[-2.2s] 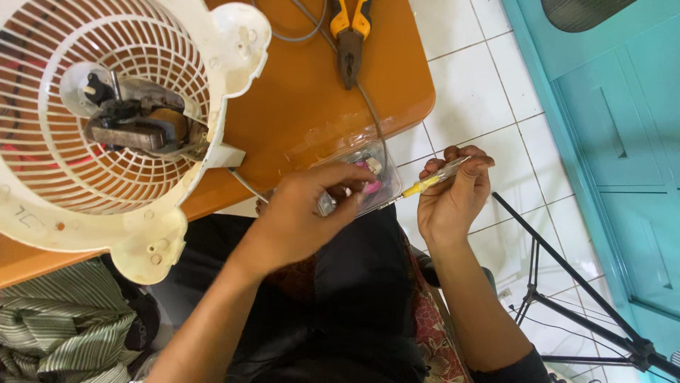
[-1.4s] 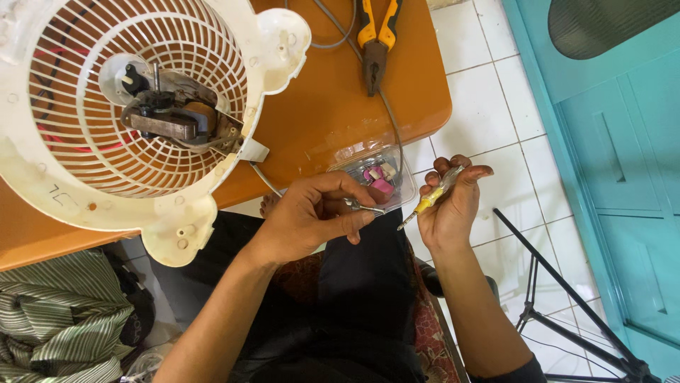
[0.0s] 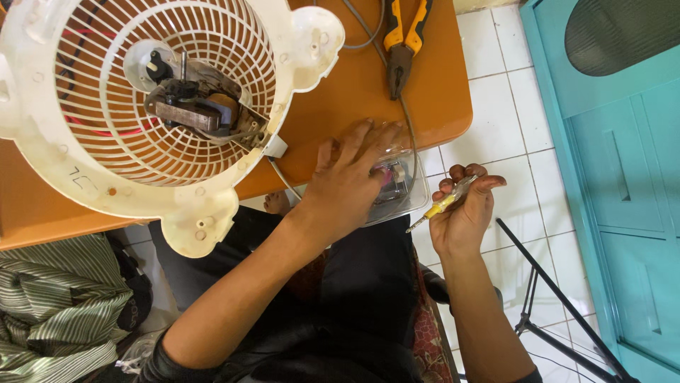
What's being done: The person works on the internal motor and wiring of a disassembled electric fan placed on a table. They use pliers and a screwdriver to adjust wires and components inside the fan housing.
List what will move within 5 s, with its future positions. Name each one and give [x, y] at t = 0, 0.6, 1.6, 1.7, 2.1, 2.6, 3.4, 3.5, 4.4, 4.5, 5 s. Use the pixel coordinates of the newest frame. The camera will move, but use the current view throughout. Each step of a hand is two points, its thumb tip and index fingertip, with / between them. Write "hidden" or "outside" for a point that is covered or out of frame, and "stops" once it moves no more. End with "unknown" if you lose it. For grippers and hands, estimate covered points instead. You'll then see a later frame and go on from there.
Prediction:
yellow and clear screwdriver: [443, 203] [446, 205] [442, 201] [443, 201] [440, 202] [443, 193] [251, 159] [195, 136] [137, 78] [136, 78] [120, 79]
metal fan motor: [195, 104] [195, 104] [195, 104] [195, 104] [195, 104] [195, 104] [195, 104] [195, 104] [213, 113] [216, 110] [216, 102]
left hand: [371, 191]/[376, 182] [383, 179]/[383, 160] [377, 191]/[377, 180] [379, 190]/[376, 177] [382, 186]/[376, 177] [394, 183]/[393, 179] [91, 160]/[73, 144] [57, 134]/[40, 114] [98, 98]/[88, 78] [97, 99]/[93, 81] [100, 96]/[97, 84]
right hand: [499, 181]/[466, 174] [502, 179]/[468, 172] [498, 181]/[468, 174] [498, 181]/[469, 174] [497, 180]/[466, 174] [506, 182]/[474, 175] [292, 172]/[273, 150] [235, 148]/[214, 125] [172, 74]/[139, 56] [170, 72]/[138, 54] [156, 73]/[119, 56]

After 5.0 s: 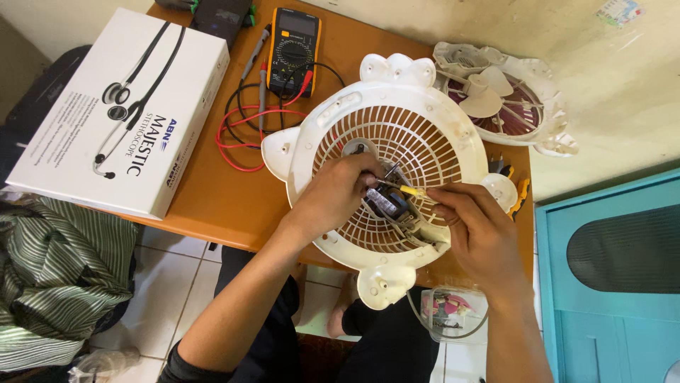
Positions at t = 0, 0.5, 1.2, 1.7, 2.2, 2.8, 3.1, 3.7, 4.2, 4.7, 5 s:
yellow and clear screwdriver: [416, 193] [436, 155] [447, 160] [440, 173] [438, 173] [488, 150] [489, 147] [482, 145] [479, 145] [473, 141] [466, 140]
metal fan motor: [388, 199] [387, 193] [387, 191] [385, 191] [382, 191] [381, 182] [379, 182] [368, 180] [368, 183] [369, 178] [374, 175]
left hand: [370, 180]/[377, 175] [381, 184]/[386, 177] [379, 178]/[378, 169] [370, 179]/[366, 153] [369, 178]/[360, 151] [389, 169]/[358, 164] [390, 171]/[362, 154] [380, 173]/[375, 173] [374, 186]/[374, 173] [349, 192]/[373, 169] [357, 189]/[372, 132]
right hand: [440, 202]/[434, 188] [435, 156]/[448, 138] [396, 177]/[395, 172] [382, 192]/[389, 181] [378, 192]/[388, 182] [420, 145]/[426, 136] [423, 141]/[429, 132] [417, 142]/[422, 134] [415, 145]/[421, 135] [411, 151]/[415, 143] [407, 157]/[411, 150]

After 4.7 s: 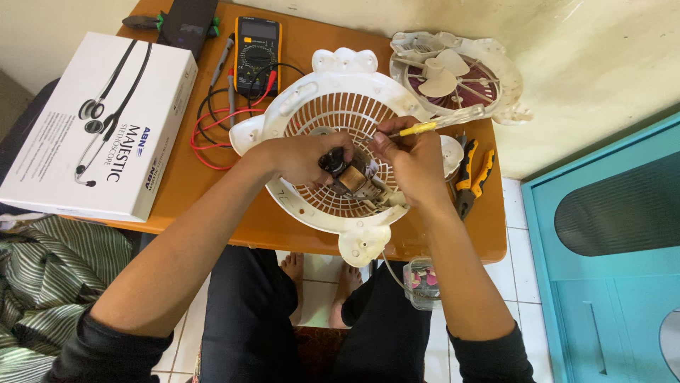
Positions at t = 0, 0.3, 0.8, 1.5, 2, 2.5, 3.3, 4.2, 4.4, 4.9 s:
yellow and clear screwdriver: [433, 124] [427, 124] [426, 130] [441, 127] [424, 146] [416, 156] [427, 139] [414, 156] [409, 171] [415, 187]
metal fan motor: [346, 171] [351, 169] [352, 170] [352, 146] [361, 161] [359, 163] [363, 168] [361, 164] [366, 167] [371, 169]
left hand: [326, 184]/[346, 160] [332, 180]/[343, 126] [331, 190]/[336, 148] [344, 159]/[342, 143] [352, 182]/[345, 124] [352, 175]/[363, 135] [348, 150]/[356, 142] [344, 153]/[351, 152] [351, 157]/[357, 156] [355, 158]/[364, 158]
right hand: [379, 139]/[382, 131] [376, 145]/[378, 138] [376, 143]/[377, 138] [385, 132]/[388, 128] [382, 139]/[387, 133] [374, 148]/[376, 141] [375, 150]/[385, 143] [396, 166]/[408, 146] [403, 181]/[409, 163] [409, 193]/[425, 182]

